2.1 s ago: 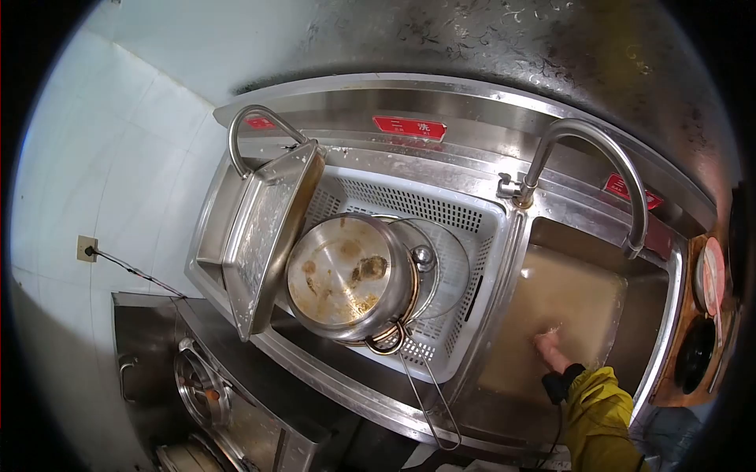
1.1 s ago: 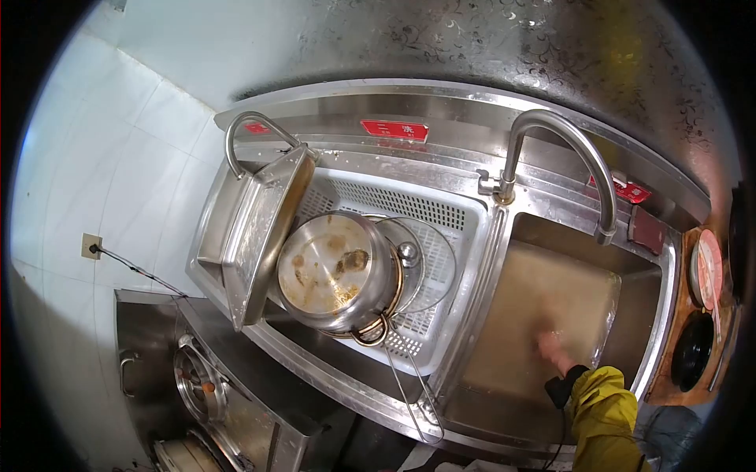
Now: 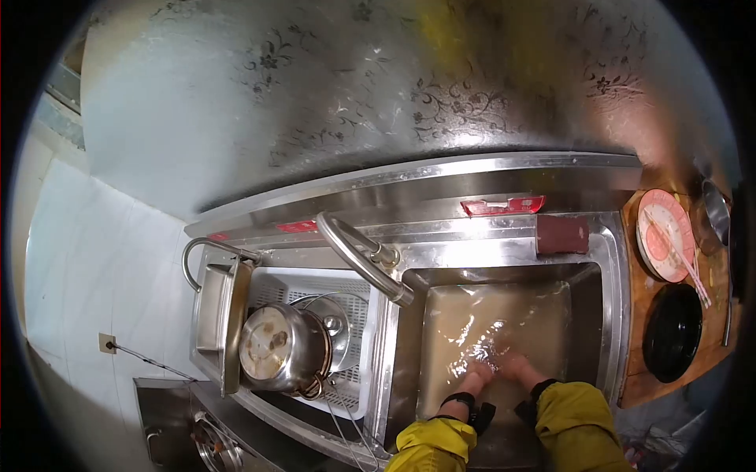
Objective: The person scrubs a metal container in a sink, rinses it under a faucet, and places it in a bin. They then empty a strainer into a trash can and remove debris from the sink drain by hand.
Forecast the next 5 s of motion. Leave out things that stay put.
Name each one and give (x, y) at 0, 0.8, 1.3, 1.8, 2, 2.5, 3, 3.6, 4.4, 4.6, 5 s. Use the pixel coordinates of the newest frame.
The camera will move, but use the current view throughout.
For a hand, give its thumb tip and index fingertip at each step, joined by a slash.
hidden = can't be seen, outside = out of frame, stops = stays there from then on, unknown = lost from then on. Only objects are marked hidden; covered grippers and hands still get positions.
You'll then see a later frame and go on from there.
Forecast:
left hand: (489, 372)/(486, 372) (492, 368)/(490, 363) (492, 368)/(492, 363) (489, 372)/(487, 370) (489, 370)/(488, 369) (491, 372)/(491, 369) (487, 372)/(487, 371) (461, 373)/(465, 366) (442, 459)/(435, 449) (429, 466)/(425, 458) (421, 464)/(415, 465)
right hand: (494, 370)/(494, 363) (501, 383)/(499, 371) (502, 383)/(498, 370) (504, 376)/(502, 370) (502, 368)/(502, 367) (504, 363)/(505, 359) (504, 360)/(507, 353) (505, 356)/(507, 347) (504, 351)/(508, 346) (501, 355)/(503, 350) (507, 350)/(506, 351)

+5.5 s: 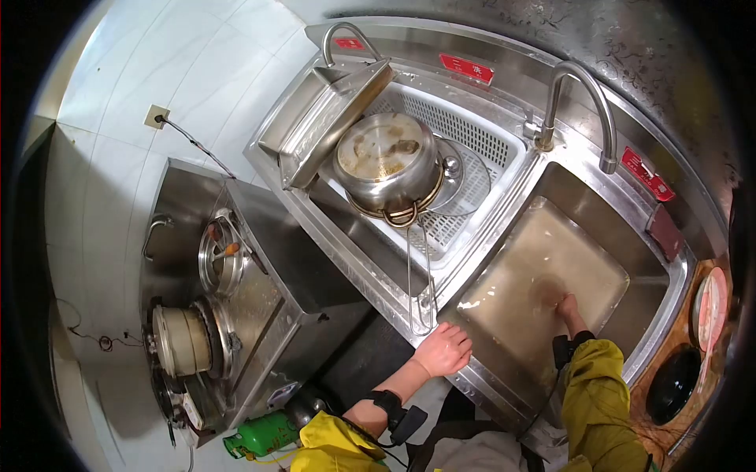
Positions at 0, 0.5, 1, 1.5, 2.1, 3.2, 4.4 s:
left hand: (468, 353)/(462, 349) (468, 352)/(462, 349) (468, 353)/(462, 349) (469, 352)/(462, 348) (467, 355)/(462, 350) outside outside
right hand: (556, 301)/(554, 297) (557, 301)/(556, 299) (558, 303)/(558, 300) (557, 302)/(557, 298) (557, 293)/(559, 290) (539, 318)/(540, 307) (386, 444)/(388, 442)

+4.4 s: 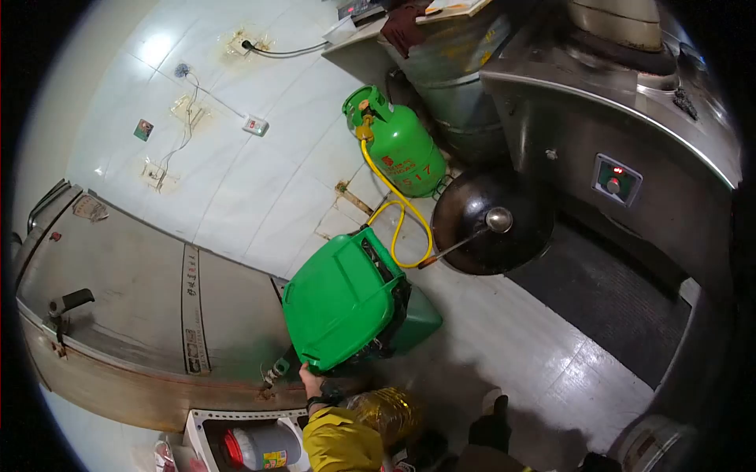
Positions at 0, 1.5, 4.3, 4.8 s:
metal sink strainer basket: hidden hidden (291, 286) (275, 288)
green trash can lid: (338, 301) (426, 241) stops
left hand: (306, 358)/(312, 357) outside outside unknown

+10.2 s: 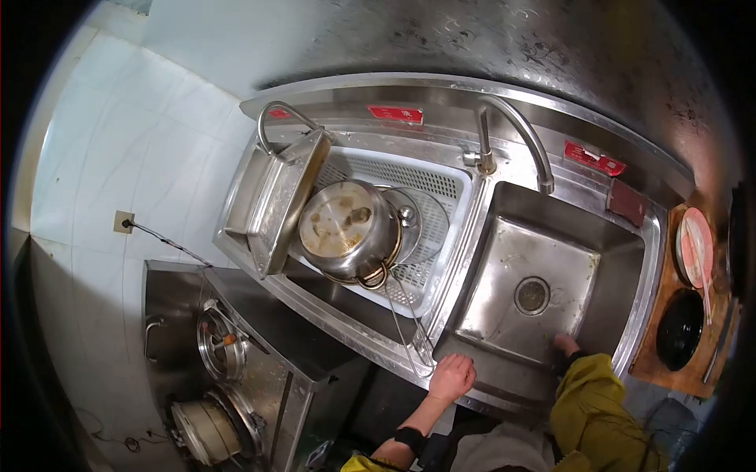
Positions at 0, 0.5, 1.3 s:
right hand: (559, 325)/(560, 323) (580, 290)/(589, 278) (574, 312)/(583, 306)

